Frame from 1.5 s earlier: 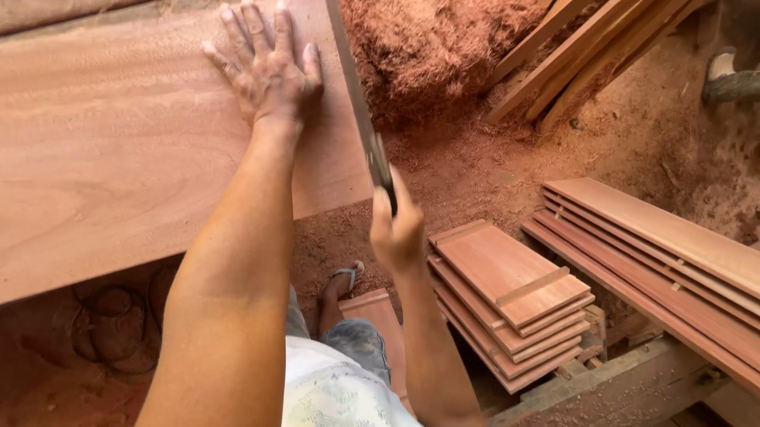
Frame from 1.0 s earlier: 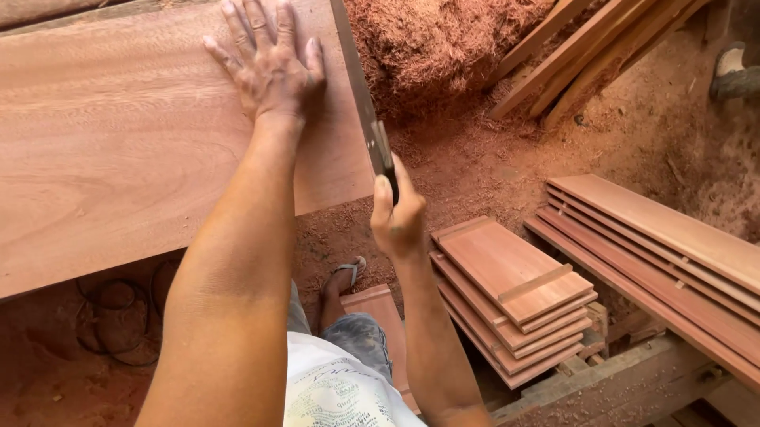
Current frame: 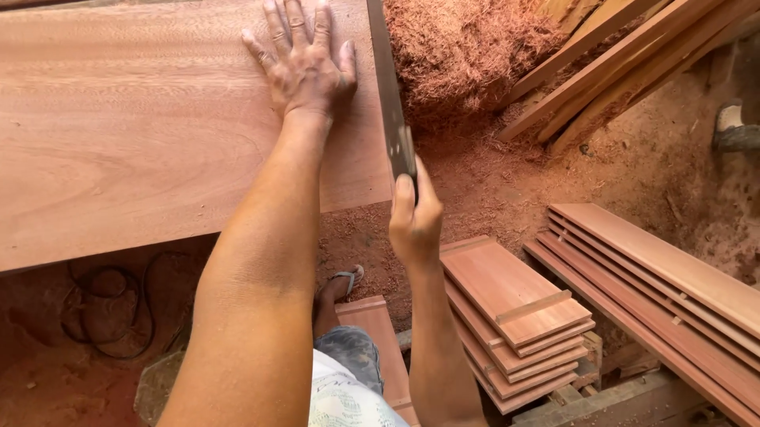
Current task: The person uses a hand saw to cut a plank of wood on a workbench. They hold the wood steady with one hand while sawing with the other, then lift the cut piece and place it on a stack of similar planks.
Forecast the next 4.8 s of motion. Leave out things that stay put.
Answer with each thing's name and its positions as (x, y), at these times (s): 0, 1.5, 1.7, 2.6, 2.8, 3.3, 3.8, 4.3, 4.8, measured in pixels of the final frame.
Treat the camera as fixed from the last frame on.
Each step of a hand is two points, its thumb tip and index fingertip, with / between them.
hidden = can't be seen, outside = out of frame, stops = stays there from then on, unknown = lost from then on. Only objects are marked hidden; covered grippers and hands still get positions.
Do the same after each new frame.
hand saw with black handle: (391, 101) (397, 156) (398, 151) (401, 200) (400, 183) (400, 180) (397, 185) (397, 195) (394, 143)
wide reddish wooden panel with battens: (184, 125) (200, 110) (204, 106) (198, 107) (195, 116) (197, 110) (185, 109) (184, 106) (189, 103)
left hand: (347, 43)/outside (343, 33)/outside (349, 33)/outside (345, 31)/outside stops
right hand: (405, 188)/(406, 158) (412, 246)/(417, 218) (411, 243)/(417, 213) (421, 309)/(425, 278) (416, 279)/(423, 252) (416, 274)/(421, 244) (416, 285)/(421, 255) (418, 306)/(423, 278) (404, 236)/(408, 207)

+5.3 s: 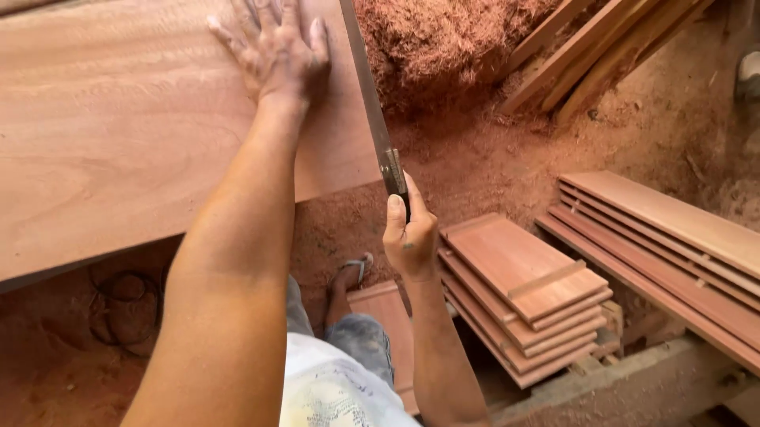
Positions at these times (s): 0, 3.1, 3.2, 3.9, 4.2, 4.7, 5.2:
hand saw with black handle: (374, 116) (392, 199) (390, 194) (390, 202) (375, 118) (390, 211) (374, 102)
wide reddish wooden panel with battens: (169, 114) (165, 105) (164, 117) (169, 109) (164, 113) (154, 110) (156, 115)
left hand: (312, 14)/outside (296, 21)/(289, 14) (304, 17)/outside (304, 10)/outside (300, 13)/outside stops
right hand: (395, 195)/(400, 167) (421, 321)/(426, 291) (418, 303)/(421, 275) (421, 332)/(427, 302) (398, 212)/(404, 183) (419, 333)/(425, 305) (393, 212)/(400, 177)

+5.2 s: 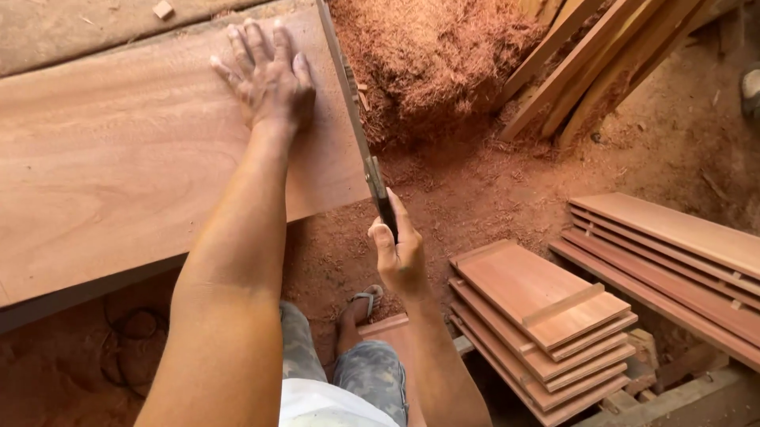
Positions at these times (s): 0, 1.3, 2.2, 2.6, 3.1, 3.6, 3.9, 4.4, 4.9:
hand saw with black handle: (357, 125) (372, 126) (370, 140) (369, 171) (361, 145) (360, 123) (376, 191) (371, 171) (376, 175)
wide reddish wooden panel with battens: (166, 148) (183, 143) hidden hidden (188, 150) (184, 152) (186, 148) stops
left hand: (297, 55)/(273, 19) (283, 72)/(288, 62) unknown
right hand: (381, 224)/(387, 192) (401, 222)/(401, 194) (404, 212)/(395, 185) (399, 267)/(399, 235) (386, 233)/(390, 204) (385, 213)/(381, 188) (410, 304)/(412, 274) (400, 269)/(399, 240) (414, 286)/(412, 261)

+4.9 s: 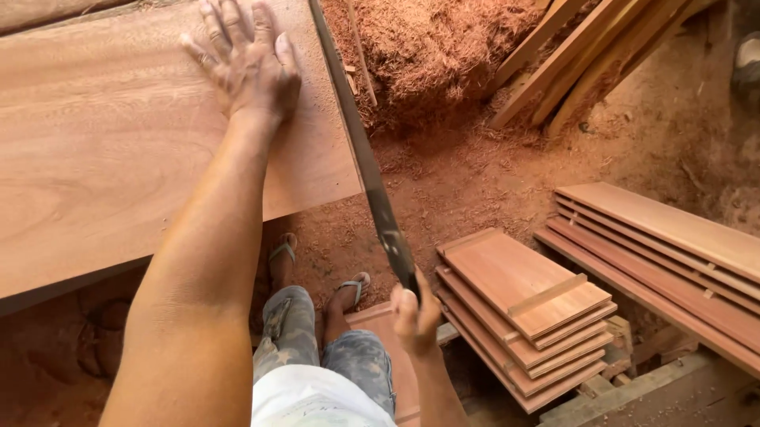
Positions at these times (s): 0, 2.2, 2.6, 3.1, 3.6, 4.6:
hand saw with black handle: (368, 168) hidden (447, 330) (444, 319) (434, 317) (490, 258)
wide reddish wooden panel with battens: (154, 133) (128, 102) outside outside outside outside
left hand: (279, 38)/outside (202, 189)/(224, 143) (22, 246)/(75, 183) outside/(17, 105) outside/(58, 92) (17, 180)/(80, 150)

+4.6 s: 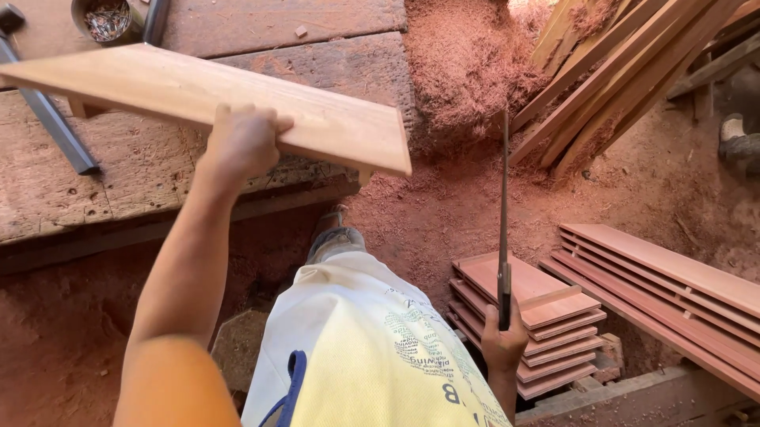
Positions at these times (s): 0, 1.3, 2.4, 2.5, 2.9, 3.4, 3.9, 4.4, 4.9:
hand saw with black handle: (503, 225) (486, 242) (487, 262) (489, 264) (475, 267) (465, 247) (459, 260) (463, 249) (459, 246)
wide reddish wooden panel with battens: (226, 104) (270, 153) (273, 130) (264, 130) (283, 123) (288, 141) (296, 128) (288, 126) (288, 145)
left hand: (265, 141)/(292, 131) (213, 212)/(231, 194) (311, 74)/(259, 97) (331, 84)/(280, 94) (333, 62)/(306, 71) (354, 78)/(325, 88) (352, 71)/(322, 84) (348, 69)/(320, 79) (356, 89)/(328, 99)
right hand: (490, 307)/(506, 293) (489, 301)/(487, 299) (481, 315)/(478, 312) (480, 318)/(476, 316) (467, 312)/(470, 311) (461, 295)/(461, 296) (454, 304)/(459, 305) (459, 298)/(456, 302) (456, 292)/(460, 294)

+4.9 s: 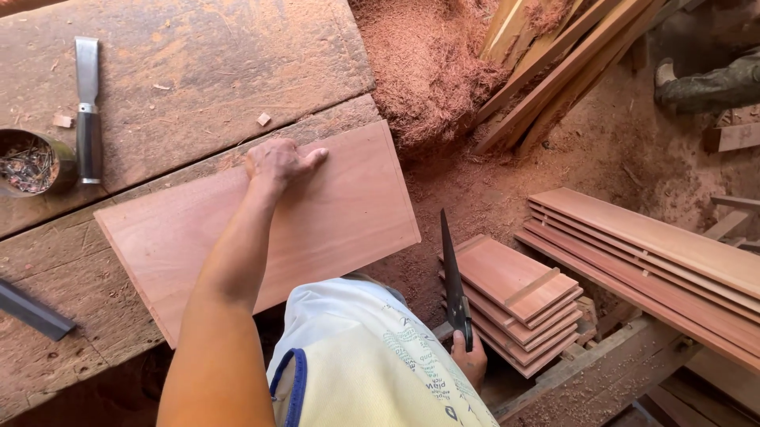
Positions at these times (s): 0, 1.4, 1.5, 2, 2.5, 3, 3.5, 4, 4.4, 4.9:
hand saw with black handle: (452, 281) (451, 218) (453, 212) (448, 206) (443, 203) (453, 186) (408, 201) (407, 191) (409, 195) (414, 206)
wide reddish wooden panel with battens: (264, 228) (265, 236) (270, 236) (272, 236) (271, 235) (264, 241) (253, 239) (265, 247) (274, 245) (271, 242)
left hand: (326, 154)/(295, 163) (324, 174)/(293, 187) (326, 176)/(296, 189) (324, 174)/(292, 190) (323, 169)/(292, 182) (319, 162)/(294, 167) (359, 128)/(347, 130) (367, 128)/(347, 139) stops
right hand: (458, 332)/(460, 328) (476, 251)/(476, 248) (476, 244)/(476, 243) (473, 236)/(472, 239) (463, 229)/(463, 224) (467, 251)/(474, 237) (429, 278)/(438, 257) (436, 263)/(432, 241) (438, 261)/(438, 239) (451, 285)/(446, 262)

